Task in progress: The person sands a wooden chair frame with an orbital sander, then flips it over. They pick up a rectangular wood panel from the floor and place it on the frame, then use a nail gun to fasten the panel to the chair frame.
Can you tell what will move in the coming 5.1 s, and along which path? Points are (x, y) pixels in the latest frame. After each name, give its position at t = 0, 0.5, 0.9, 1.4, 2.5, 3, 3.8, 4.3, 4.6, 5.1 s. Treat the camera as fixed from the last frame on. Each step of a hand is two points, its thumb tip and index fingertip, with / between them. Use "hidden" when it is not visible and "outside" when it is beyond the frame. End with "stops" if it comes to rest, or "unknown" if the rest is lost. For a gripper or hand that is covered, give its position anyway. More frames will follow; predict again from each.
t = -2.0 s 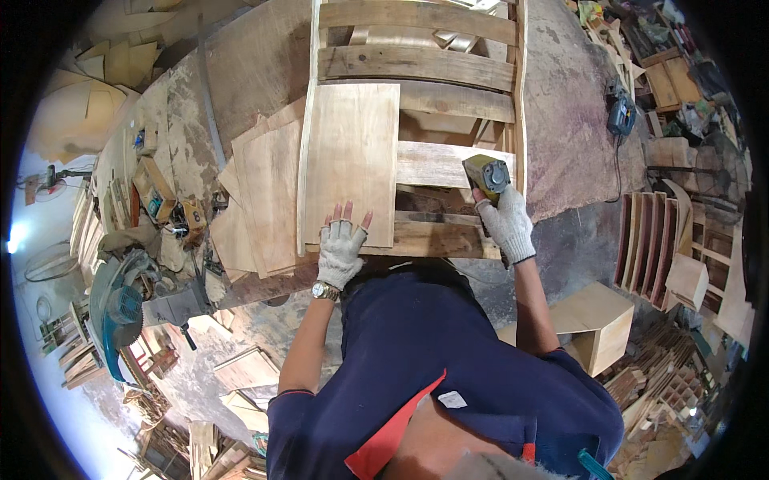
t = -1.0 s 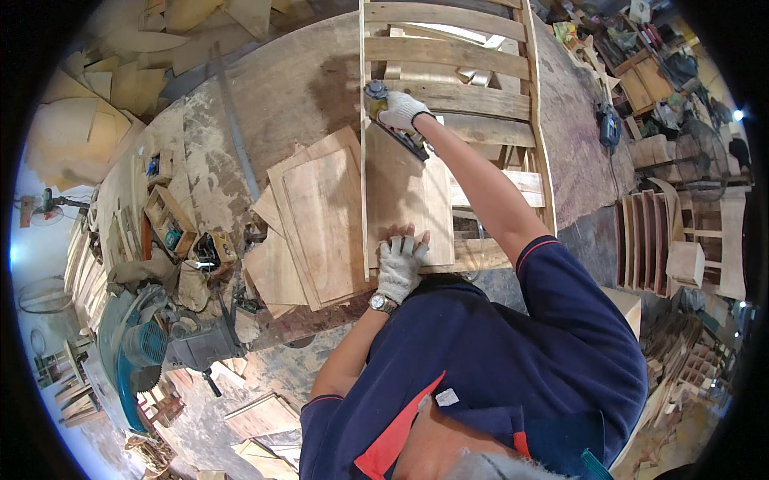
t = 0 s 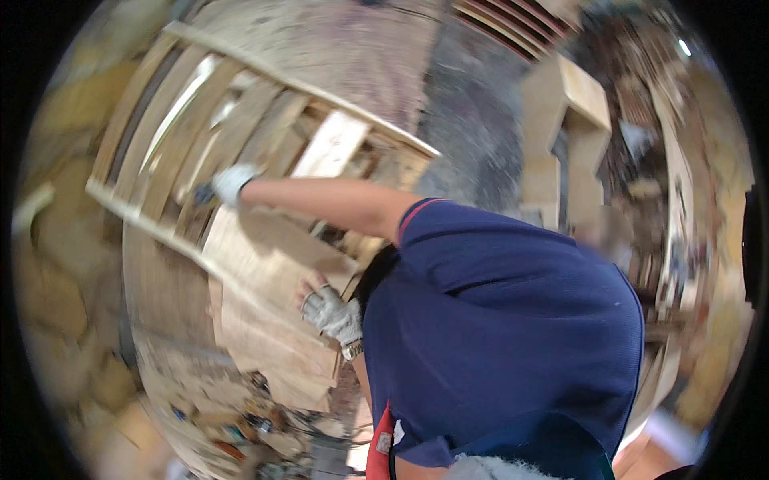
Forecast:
yellow and grey nail gun: (207, 194) (196, 208) (195, 207) (196, 203) (270, 196) (268, 219) (299, 246) (357, 241) (334, 270) (317, 309)
left hand: (345, 291)/(314, 271) (327, 303)/(300, 283) (322, 306)/(295, 286) (320, 307)/(295, 288) (343, 291)/(318, 273) (348, 287)/(328, 275) (309, 308)/(292, 312) (297, 321)/(299, 310) (293, 331)/(290, 310) (294, 340)/(286, 311)
right hand: (227, 195)/(228, 191) (216, 209)/(217, 203) (215, 210)/(215, 203) (218, 206)/(218, 202) (278, 210)/(266, 190) (278, 236)/(264, 212) (309, 261)/(291, 238) (370, 262)/(346, 234) (351, 285)/(326, 264) (335, 318)/(308, 297)

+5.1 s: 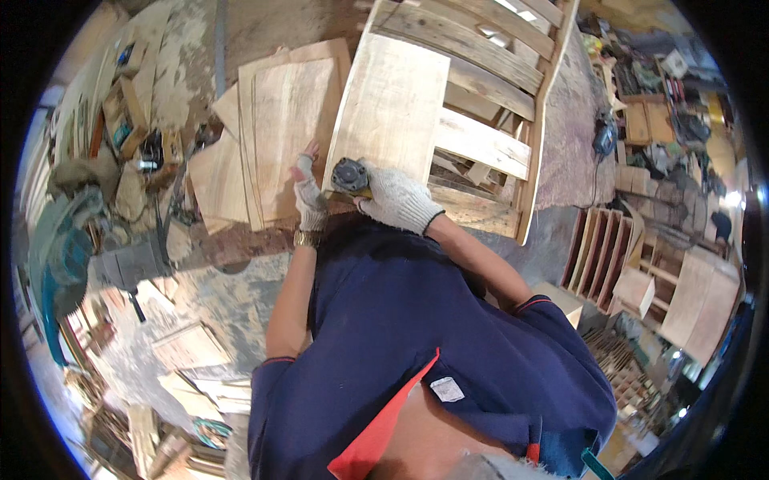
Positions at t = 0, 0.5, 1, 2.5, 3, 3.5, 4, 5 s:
yellow and grey nail gun: (351, 179) (463, 179) (441, 182) (546, 184) (544, 180) (542, 174) stops
wide rectangular plywood panel: (292, 134) (292, 134) (292, 134) (271, 119) (153, 105) outside (463, 136) (465, 146)
left hand: (292, 162)/(312, 141) (299, 164)/(303, 151) (284, 196)/(264, 161) (251, 208)/(250, 193) (164, 229)/(155, 231) (266, 144)/(242, 122) (407, 177)/(402, 176) (416, 197)/(425, 163)
right hand: (357, 203)/(362, 166) (455, 191)/(470, 169) (448, 208)/(461, 188) (537, 187)/(551, 182) (535, 161)/(530, 158) (528, 188)/(548, 171) (512, 201)/(526, 187) (478, 195)/(491, 187)

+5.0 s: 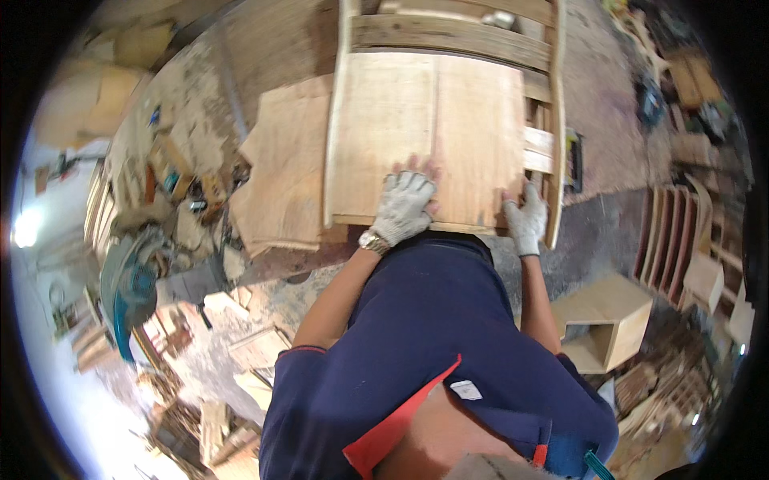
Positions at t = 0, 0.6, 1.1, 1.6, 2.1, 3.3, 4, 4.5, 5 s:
yellow and grey nail gun: (572, 161) (572, 161) (572, 161) (572, 161) (556, 139) (553, 214) (540, 74) (494, 61) (444, 59)
left hand: (434, 206)/(437, 169) (445, 206)/(443, 170) (472, 169)/(464, 128) (457, 170)/(454, 129) (445, 165)/(445, 124) (452, 165)/(446, 125) (462, 173)/(457, 131) (463, 178)/(456, 138) (458, 172)/(448, 147)
right hand: (505, 194)/(521, 183) (515, 188)/(527, 176) (507, 192)/(523, 176) (570, 177)/(578, 173) (545, 152)/(559, 145) (527, 227)/(543, 221) (531, 90)/(539, 87) (487, 72)/(493, 69) (444, 80)/(454, 69)

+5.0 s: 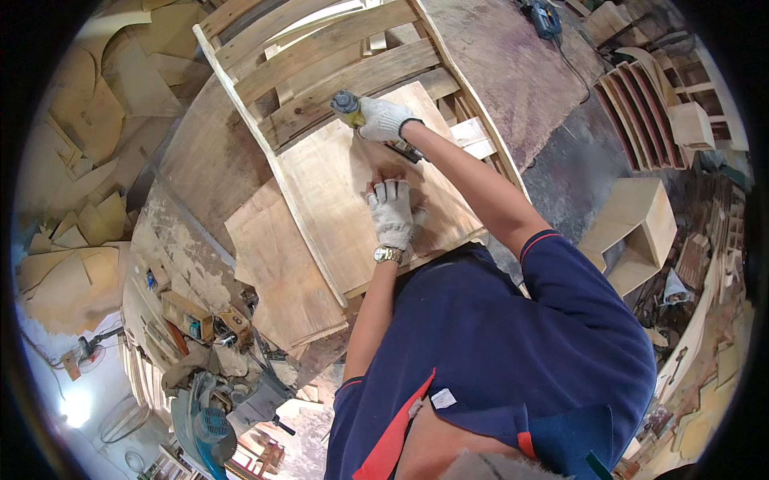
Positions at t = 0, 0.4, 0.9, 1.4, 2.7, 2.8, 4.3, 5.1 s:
yellow and grey nail gun: (351, 113) (443, 126) (426, 141) (417, 164) (513, 209) (518, 210) (454, 238) (547, 141)
left hand: (422, 198)/(401, 182) (402, 195)/(388, 179) (384, 190)/(371, 177) (364, 196)/(359, 182) (398, 197)/(368, 177) (402, 198)/(372, 176) (417, 191)/(385, 169) (393, 192)/(379, 177)
right hand: (362, 131)/(364, 114) (441, 147)/(449, 128) (429, 160)/(434, 140) (423, 185)/(429, 164) (498, 228)/(513, 204) (502, 228)/(516, 206) (465, 255)/(464, 230) (539, 157)/(544, 138)

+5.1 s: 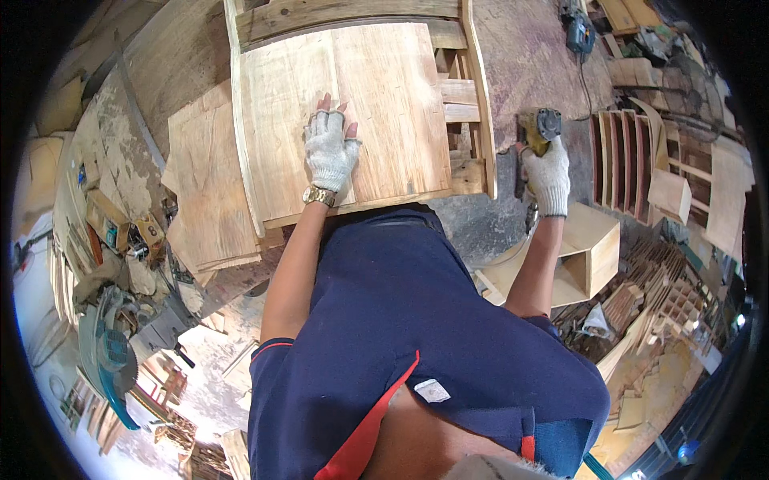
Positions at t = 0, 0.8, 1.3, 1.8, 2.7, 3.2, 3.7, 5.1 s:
yellow and grey nail gun: (538, 134) (504, 86) hidden hidden hidden hidden hidden hidden
small plywood offcut: hidden (187, 250) (187, 250) (173, 256) (136, 234) stops
stack of plywood sheets: (210, 180) (210, 180) (210, 180) (203, 190) (225, 154) (205, 174) (191, 180) (191, 180)
left hand: (352, 125)/(344, 105) (361, 116)/(337, 100) (227, 251)/(225, 267) (198, 264)/(216, 258) (240, 241)/(245, 235) (182, 272)/(176, 278) (230, 227)/(193, 226) (335, 204)/(342, 158)
right hand: (521, 146)/(533, 131) (504, 98)/(496, 97) (502, 105)/(517, 91) (520, 94)/(539, 84) (518, 101)/(530, 101) (540, 123)/(552, 119) (481, 243)/(481, 241) (365, 186)/(375, 181)

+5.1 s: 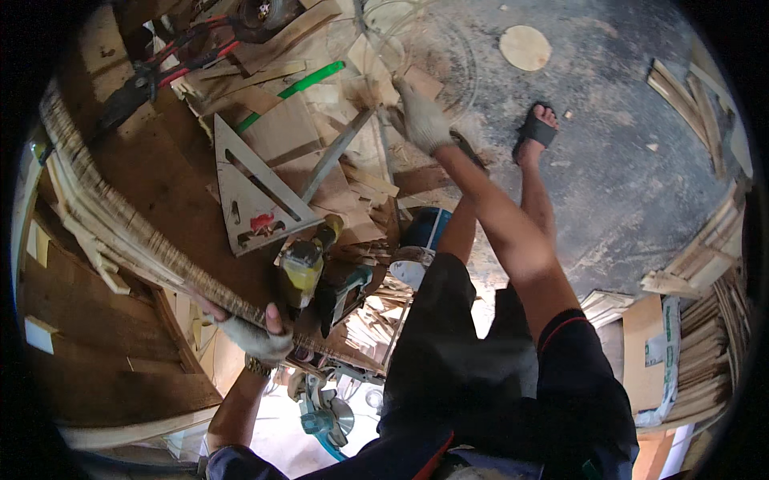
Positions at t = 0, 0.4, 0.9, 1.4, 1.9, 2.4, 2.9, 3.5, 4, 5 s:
narrow plywood strip: (421, 84) (375, 92) (413, 69) (597, 112) hidden (29, 276) (61, 205) (84, 159) (84, 154) (69, 179)
left hand: (269, 304)/(196, 294) (279, 341)/(247, 308) (276, 311)/(211, 300) (297, 263)/(234, 234) (81, 376)/(72, 347) (163, 284)/(138, 258) (77, 192)/(72, 191) (88, 179)/(75, 185) (94, 181)/(76, 185) (84, 189)/(69, 181)
right hand: (392, 113)/(399, 88) (368, 58)/(363, 55) (448, 56)/(456, 53) (716, 252)/(703, 235) unknown

